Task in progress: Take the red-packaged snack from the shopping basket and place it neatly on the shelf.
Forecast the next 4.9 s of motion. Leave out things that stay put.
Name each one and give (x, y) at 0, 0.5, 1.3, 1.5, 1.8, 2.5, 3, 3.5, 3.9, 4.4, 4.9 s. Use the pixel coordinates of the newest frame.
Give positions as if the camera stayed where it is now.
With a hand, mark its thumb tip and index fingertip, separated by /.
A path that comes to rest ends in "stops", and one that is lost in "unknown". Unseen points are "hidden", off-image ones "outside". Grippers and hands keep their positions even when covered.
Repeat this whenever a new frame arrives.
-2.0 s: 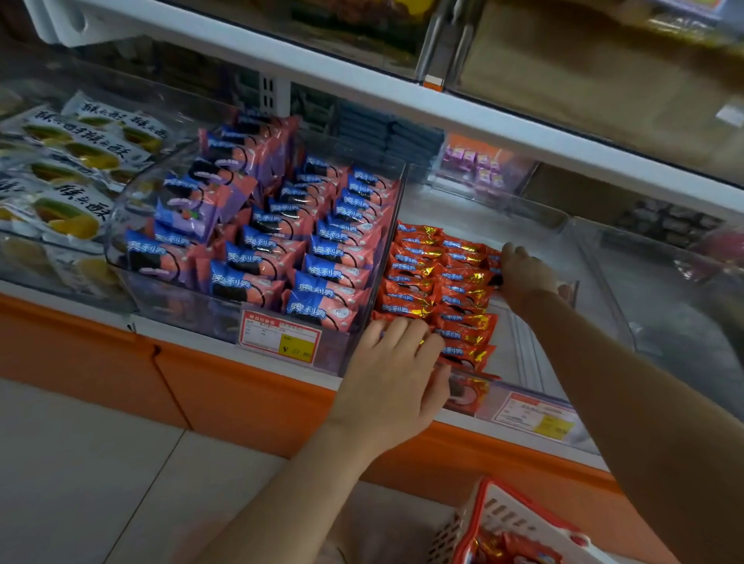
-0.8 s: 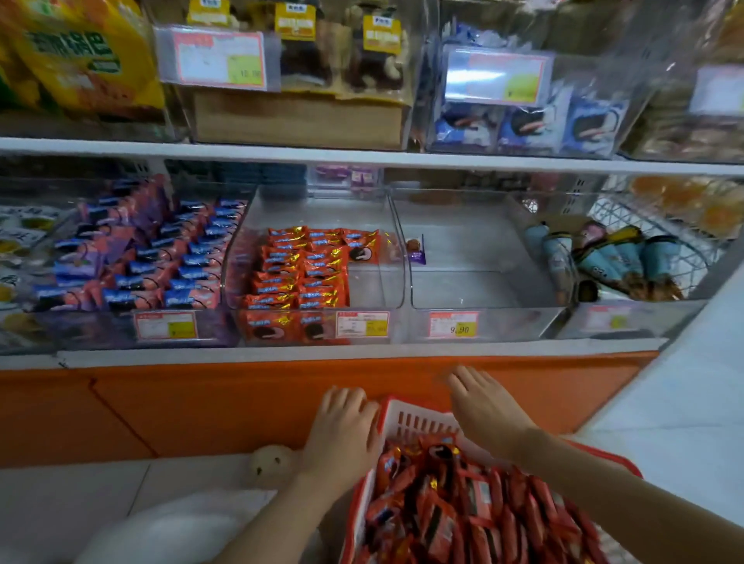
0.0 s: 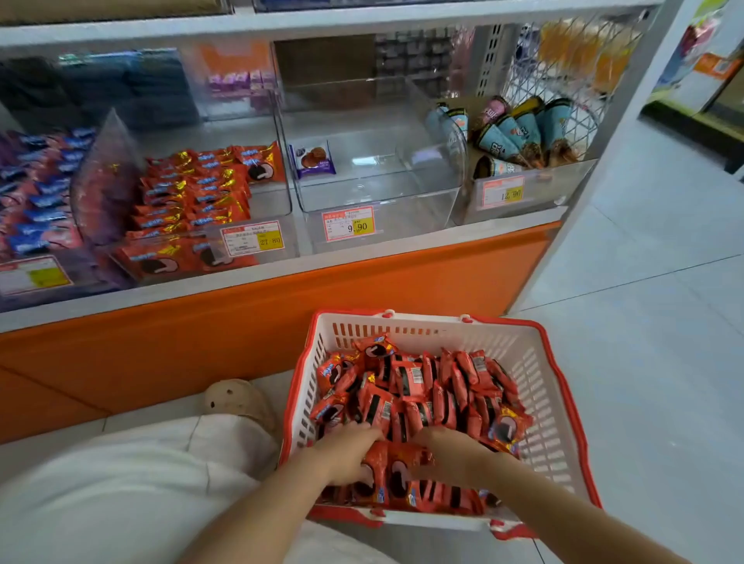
red Oreo snack packet: (403, 467) (399, 388) (290, 316) (256, 277) (205, 240) (255, 170) (269, 176) (252, 170) (258, 165) stops
red Oreo snack packet: (370, 471) (340, 390) (225, 301) (168, 273) (98, 235) (145, 187) (146, 183) (149, 194) (154, 196) (231, 163) (258, 178)
left hand: (376, 474)/(386, 436) (356, 399)/(346, 382) (254, 306)/(231, 289) (195, 279)/(163, 263) (122, 242)/(76, 222) (162, 189)/(138, 179) (156, 188)/(131, 178) (156, 193)/(130, 178) (137, 193)/(111, 174) (179, 229)/(173, 213) (194, 252)/(180, 235)
right hand: (399, 467)/(409, 458) (394, 401)/(400, 373) (286, 326)/(277, 293) (242, 295)/(250, 267) (185, 254)/(197, 221) (257, 161)/(268, 146) (272, 171)/(255, 142) (245, 173)/(238, 141) (166, 209)/(149, 176) (217, 162)/(230, 148) (258, 176)/(265, 159)

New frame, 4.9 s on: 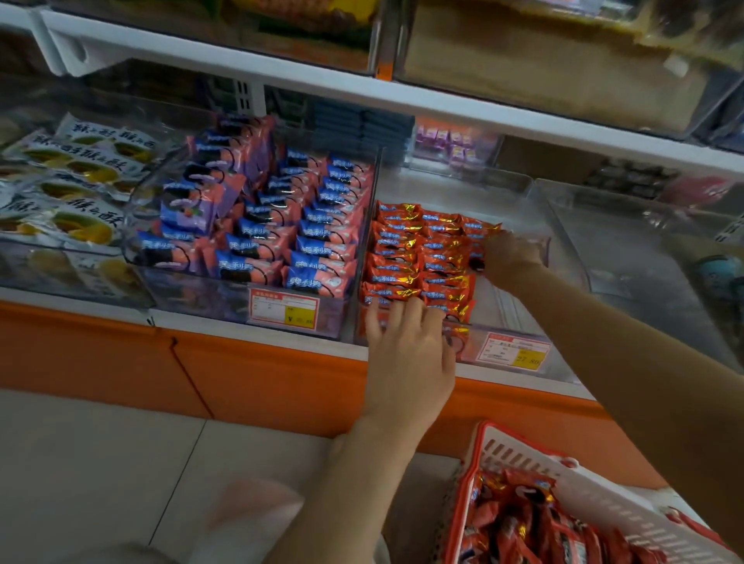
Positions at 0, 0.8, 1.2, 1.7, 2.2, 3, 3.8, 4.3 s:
red Oreo snack packet: hidden hidden hidden hidden hidden outside outside (648, 518)
red Oreo snack packet: hidden hidden hidden hidden hidden outside (528, 525) (525, 453)
left hand: (448, 343)/(441, 319) (451, 348)/(440, 320) (442, 351)/(438, 319) (429, 377)/(431, 318) (532, 509)/(538, 471) outside (526, 493)/(507, 495) (564, 484)/(520, 433)
right hand: (485, 257)/(495, 242) (484, 259)/(482, 228) (487, 262)/(477, 245) (545, 364)/(520, 321) (631, 553)/(603, 508) outside outside/(583, 549) (610, 497)/(570, 423)

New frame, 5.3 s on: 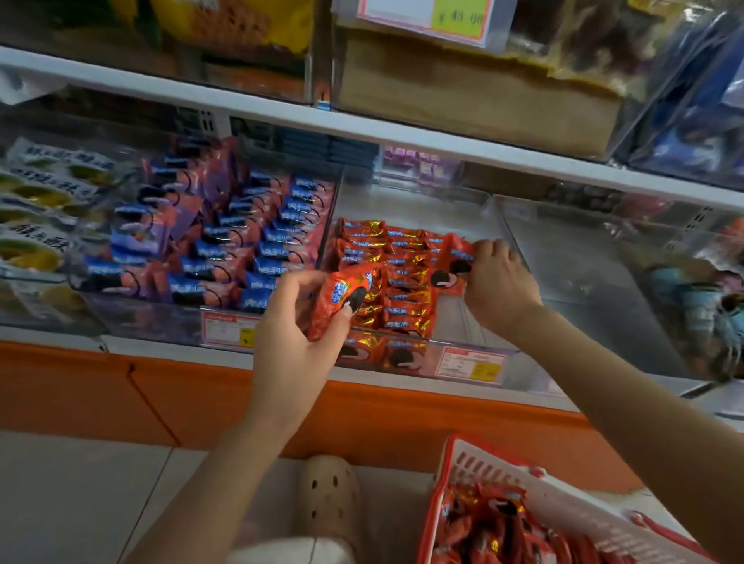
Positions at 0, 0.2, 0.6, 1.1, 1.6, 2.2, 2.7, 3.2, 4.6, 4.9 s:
red Oreo snack packet: (460, 261) (450, 279) stops
red Oreo snack packet: (341, 300) (339, 293) (348, 300) (359, 304) (353, 307) (427, 316) (405, 331) (435, 333) (441, 298) (445, 299)
left hand: (352, 306)/(339, 280) (348, 298)/(335, 274) (354, 309)/(341, 282) (365, 314)/(356, 284) (359, 320)/(351, 293) (378, 344)/(398, 311) (442, 358)/(416, 308) (430, 354)/(427, 306) (385, 382)/(389, 334) (377, 389)/(384, 334)
right hand: (471, 275)/(481, 247) (463, 279)/(466, 248) (450, 282)/(461, 259) (453, 284)/(457, 245) (443, 288)/(440, 264) (428, 331)/(449, 297) (431, 379)/(423, 330) (443, 341)/(431, 293) (463, 288)/(451, 267) (464, 299)/(450, 275)

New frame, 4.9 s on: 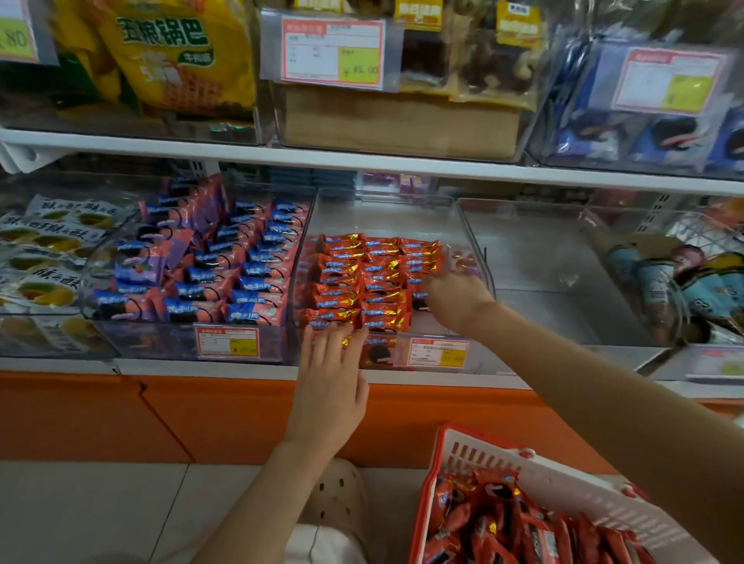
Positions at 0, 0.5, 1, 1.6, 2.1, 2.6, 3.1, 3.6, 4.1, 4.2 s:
red Oreo snack packet: hidden hidden hidden outside (565, 556) (551, 493) (492, 417) (432, 315) (396, 308) (390, 305)
red Oreo snack packet: hidden hidden hidden outside (518, 508) (510, 472) (420, 373) (368, 320) (350, 326) (347, 326)
left hand: (358, 384)/(360, 333) (448, 499)/(455, 448) outside outside (519, 516)/(517, 485) (506, 482)/(492, 421) (429, 385)/(415, 350) (390, 324)/(367, 299) (380, 315)/(356, 299) (377, 321)/(353, 298)
right hand: (433, 295)/(421, 275) (542, 476)/(537, 451) outside outside (576, 562)/(579, 526) (525, 493)/(522, 487) (492, 431)/(493, 413) (427, 326)/(434, 292) (406, 329)/(390, 312) (397, 321)/(402, 296)

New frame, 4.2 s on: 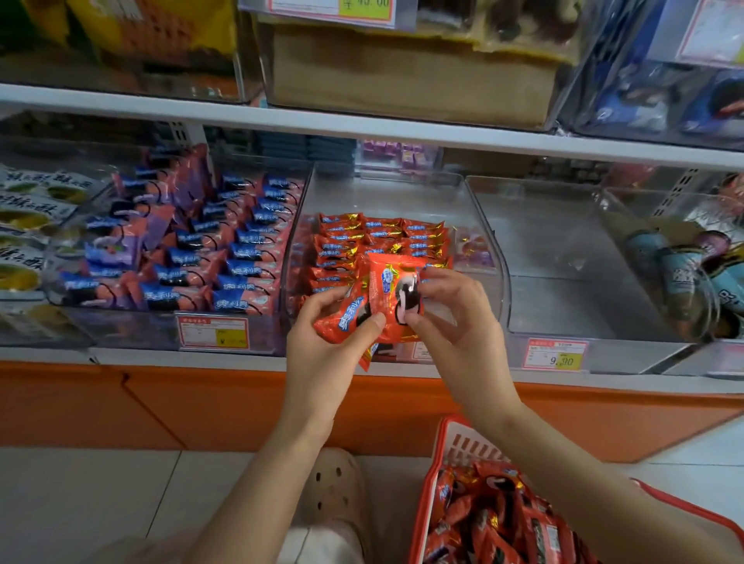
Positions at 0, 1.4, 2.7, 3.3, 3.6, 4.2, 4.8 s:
red Oreo snack packet: (395, 295) (431, 297) stops
red Oreo snack packet: (346, 319) (337, 316) (437, 304) (431, 308) (433, 310) stops
left hand: (380, 314)/(354, 287) (354, 328)/(323, 290) (362, 364)/(363, 319) (365, 368)/(362, 321) (364, 367)/(363, 321) (365, 385)/(358, 330) (496, 560)/(498, 525)
right hand: (403, 314)/(410, 286) (439, 293)/(425, 274) (440, 295)/(434, 277) (439, 301)/(435, 275) (435, 303)/(433, 283) (481, 356)/(469, 334) outside/(586, 551)

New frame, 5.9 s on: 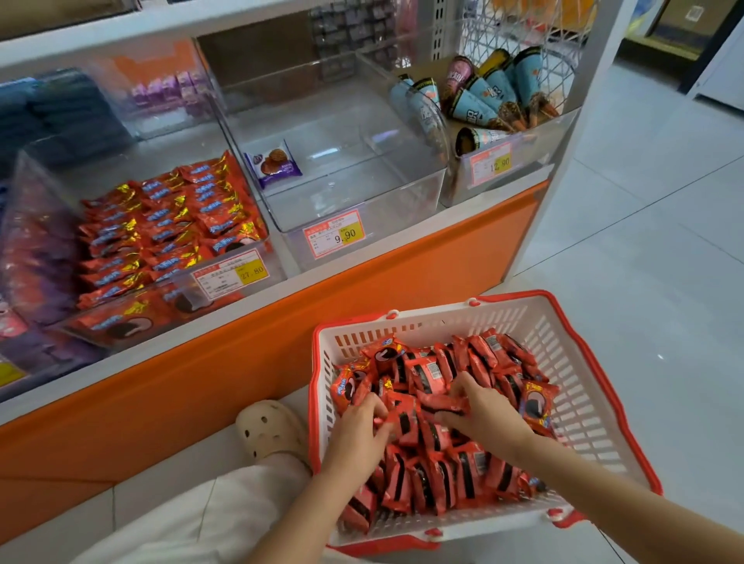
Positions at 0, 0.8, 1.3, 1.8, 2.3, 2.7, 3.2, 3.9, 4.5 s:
red Oreo snack packet: (443, 404) (330, 344) (222, 301) (173, 241) (184, 255) (82, 252) stops
red Oreo snack packet: (385, 423) (306, 332) (187, 301) (176, 308) (170, 312) (125, 307) (163, 273) (182, 280) (215, 243)
left hand: (394, 418)/(391, 415) (323, 340)/(312, 321) (187, 309)/(175, 292) (174, 327)/(161, 304) (165, 319)/(157, 297) (124, 320)/(109, 291) (118, 318)/(93, 287) (186, 294)/(147, 268) (196, 324)/(163, 293)
right hand: (431, 412)/(452, 397) (335, 366)/(352, 311) (260, 308)/(265, 272) (222, 233)/(203, 214) (224, 244)/(216, 236) (128, 228)/(148, 235) (125, 259)/(163, 241) (183, 298)/(162, 245) (219, 245)/(200, 231)

